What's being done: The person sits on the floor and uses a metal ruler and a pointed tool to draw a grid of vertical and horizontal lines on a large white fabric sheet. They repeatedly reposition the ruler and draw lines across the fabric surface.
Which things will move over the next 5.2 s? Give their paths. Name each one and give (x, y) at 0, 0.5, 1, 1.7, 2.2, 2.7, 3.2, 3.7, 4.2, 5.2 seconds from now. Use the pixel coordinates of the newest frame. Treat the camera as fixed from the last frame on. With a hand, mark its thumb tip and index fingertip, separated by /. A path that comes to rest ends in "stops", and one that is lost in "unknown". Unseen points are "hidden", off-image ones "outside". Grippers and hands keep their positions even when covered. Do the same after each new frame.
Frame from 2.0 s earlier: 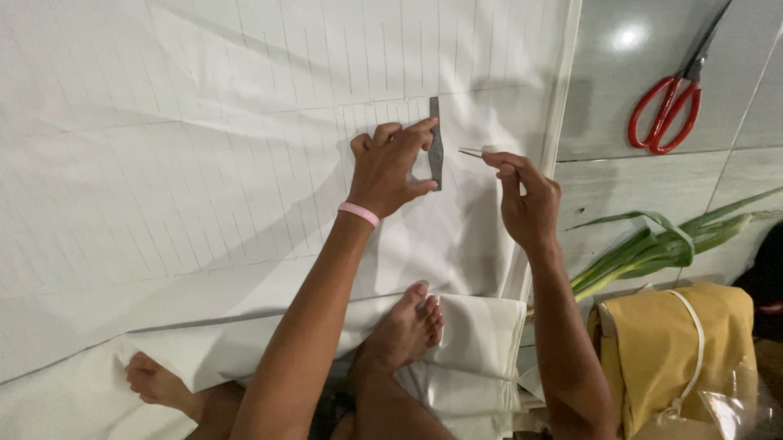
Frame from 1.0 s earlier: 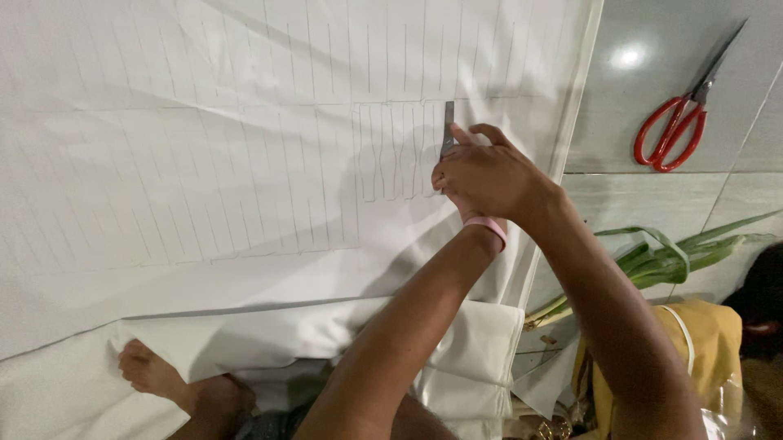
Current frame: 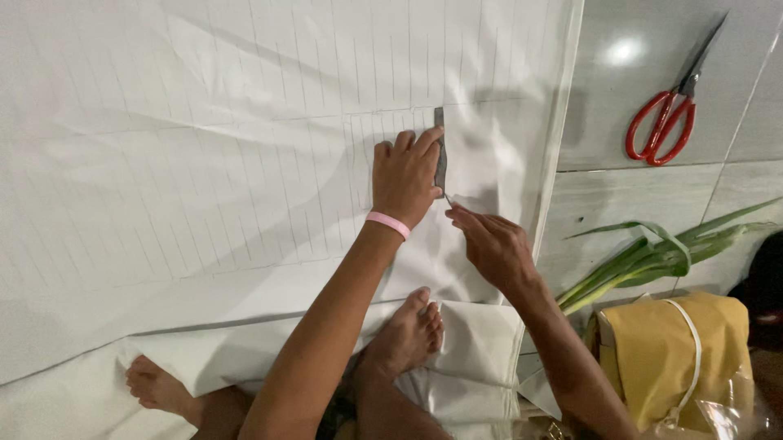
thin pointed marking tool: (450, 204) (458, 188) (451, 162) (460, 142) (474, 199) (493, 197) (497, 181) (485, 134) (476, 161) (462, 204)
left hand: (438, 193)/(433, 151) (438, 193)/(434, 159) (437, 194)/(431, 167) (437, 194)/(429, 169) (439, 199)/(444, 151) (449, 198)/(458, 139) (452, 197)/(459, 139) (469, 178)/(471, 140) (455, 184)/(474, 144) (451, 191)/(452, 142)
right hand: (464, 217)/(453, 207) (481, 203)/(469, 191) (473, 170)/(462, 162) (488, 157)/(471, 147) (492, 219)/(482, 208) (513, 212)/(505, 200) (517, 195)/(510, 183) (507, 146)/(494, 138) (476, 165)/(463, 161) (482, 223)/(470, 210)

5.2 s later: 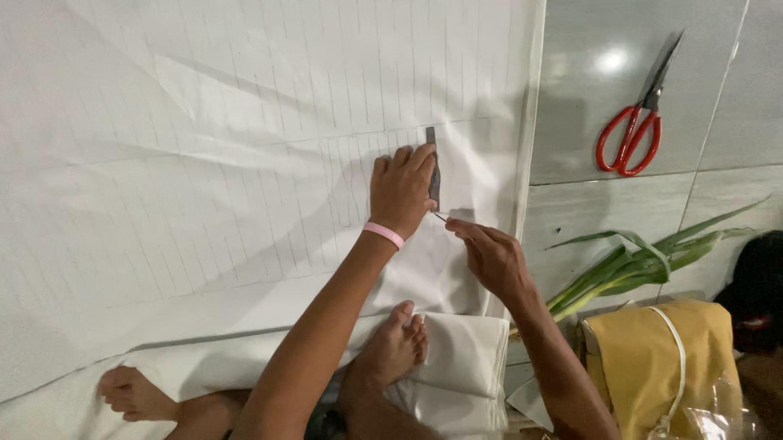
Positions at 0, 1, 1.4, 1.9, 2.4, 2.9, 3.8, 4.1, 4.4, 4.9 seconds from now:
small gray metal ruler template: (434, 170) (433, 170) (441, 170) (451, 167) stops
thin pointed marking tool: (443, 219) (448, 180) (470, 174) (482, 186) (486, 186) (479, 164) (466, 123) (461, 180) (455, 216) (461, 181)
left hand: (432, 206)/(430, 160) (433, 210)/(429, 149) (443, 211)/(441, 149) (451, 209)/(454, 146) (451, 208)/(452, 146) (467, 194)/(470, 156) (468, 179)/(467, 152) (448, 202)/(443, 166) (447, 203)/(441, 172) (449, 202)/(450, 148)
right hand: (463, 236)/(451, 224) (467, 188)/(456, 180) (494, 184)/(482, 175) (511, 191)/(500, 184) (516, 190)/(503, 185) (467, 194)/(454, 191) (482, 128)/(475, 125) (475, 189)/(463, 184) (478, 231)/(467, 219) (482, 191)/(471, 184)

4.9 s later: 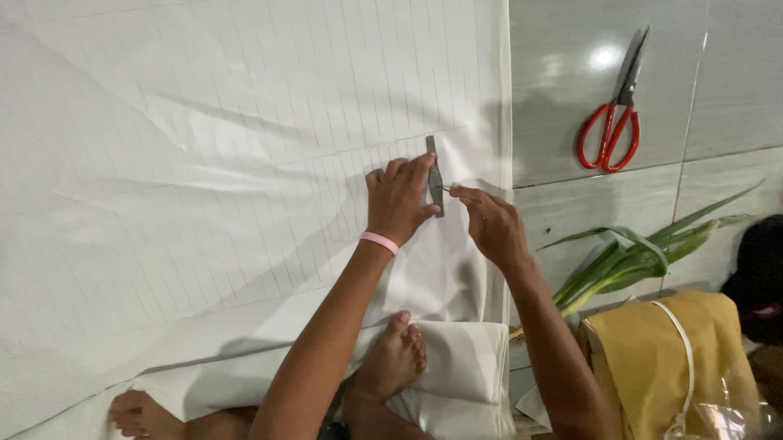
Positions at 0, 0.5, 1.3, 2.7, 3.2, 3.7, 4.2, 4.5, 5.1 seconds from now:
small gray metal ruler template: (436, 177) (450, 173) (452, 173) (452, 169) (450, 172) (451, 174) (450, 174) (451, 173) (468, 171)
thin pointed marking tool: (447, 189) (477, 181) (483, 187) hidden (457, 134) (463, 205) (472, 210) (464, 186) (495, 185)
left hand: (439, 211)/(433, 159) (453, 212)/(448, 155) (456, 208)/(452, 151) (471, 193)/(475, 155) (473, 187)/(469, 153) (453, 206)/(443, 174) (452, 207)/(449, 161) (459, 208)/(446, 147) (471, 206)/(468, 149)
right hand: (468, 198)/(456, 192) (500, 194)/(492, 183) (506, 197)/(498, 187) (468, 208)/(455, 208) (469, 133)/(462, 133) (480, 214)/(463, 207) (484, 223)/(473, 216) (482, 196)/(472, 189) (522, 193)/(512, 186)

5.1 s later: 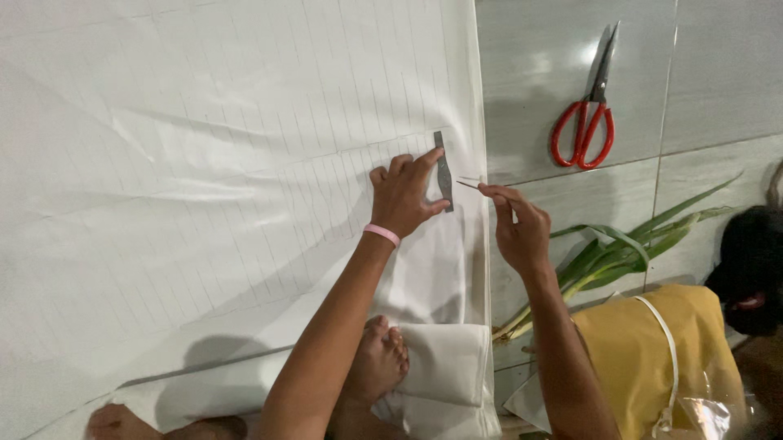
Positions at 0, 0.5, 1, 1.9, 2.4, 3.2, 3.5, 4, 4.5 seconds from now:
small gray metal ruler template: (444, 172) (444, 172) (441, 164) (441, 172) (444, 174) (443, 173) (444, 173) (443, 172) (460, 169)
thin pointed marking tool: (471, 186) (472, 187) hidden hidden (451, 131) (464, 213) (455, 186) (459, 177) (496, 184)
left hand: (450, 208)/(443, 151) (450, 208)/(443, 151) (448, 192)/(460, 158) (460, 187)/(463, 152) (445, 203)/(441, 161) (446, 206)/(437, 170) (449, 208)/(440, 158) (447, 209)/(441, 159) (462, 204)/(459, 157)
right hand: (498, 193)/(488, 186) (502, 193)/(492, 186) (472, 169)/(460, 167) (460, 137)/(452, 137) (472, 133)/(462, 133) (478, 221)/(468, 210) (475, 195)/(464, 187) (483, 186)/(471, 180) (526, 191)/(516, 185)

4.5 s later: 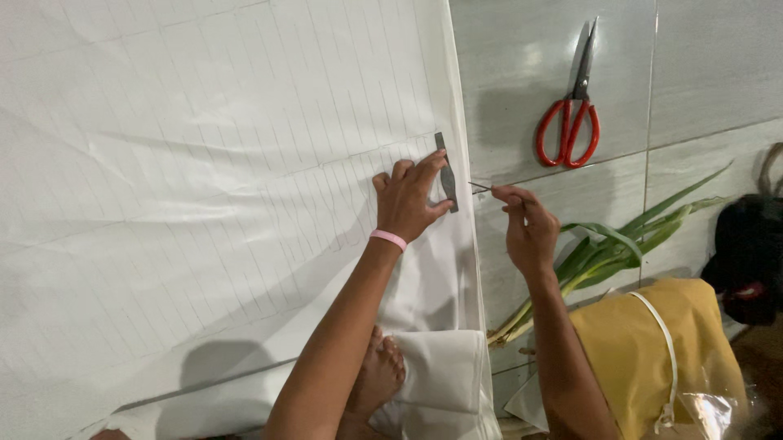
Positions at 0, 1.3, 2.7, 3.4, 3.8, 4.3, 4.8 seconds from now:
small gray metal ruler template: (447, 174) (447, 166) (445, 175) (445, 174) (445, 173) (429, 168) (94, 231)
thin pointed marking tool: (483, 187) hidden (458, 217) (458, 184) (462, 170) (484, 211) hidden
left hand: (451, 208)/(445, 162) (474, 194)/(480, 156) (450, 205)/(442, 176) (451, 204)/(440, 179) (450, 204)/(438, 179) (436, 197)/(434, 172) (90, 226)/(89, 233)
right hand: (514, 193)/(503, 187) (466, 209)/(451, 212) (478, 229)/(469, 222) (477, 194)/(467, 190) (478, 182)/(468, 175) (501, 230)/(493, 220) (346, 277)/(337, 251)

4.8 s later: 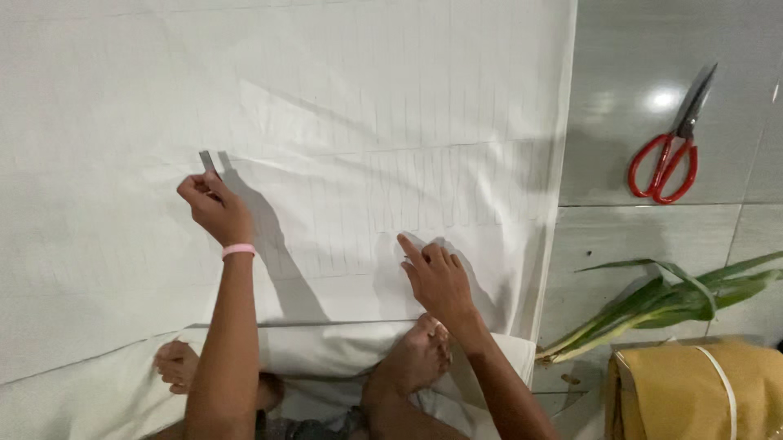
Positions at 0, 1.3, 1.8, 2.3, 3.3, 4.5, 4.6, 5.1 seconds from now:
small gray metal ruler template: (209, 170) (242, 186) (293, 164) (169, 229) (130, 162) stops
thin pointed marking tool: hidden (513, 239) (426, 256) (396, 249) (428, 226) (199, 234) (223, 272) outside
left hand: (213, 163)/(208, 169) (244, 185)/(237, 186) (297, 164)/(294, 160) (151, 254)/(161, 217) (85, 322)/(60, 325) (80, 381)/(38, 391) (85, 373)/(43, 383) (135, 376)/(112, 353)
right hand: (409, 265)/(407, 238) (501, 239)/(528, 220) (418, 248)/(427, 227) (390, 242)/(394, 225) (415, 221)/(420, 202) (202, 247)/(203, 218) (224, 285)/(224, 256) outside/(311, 422)

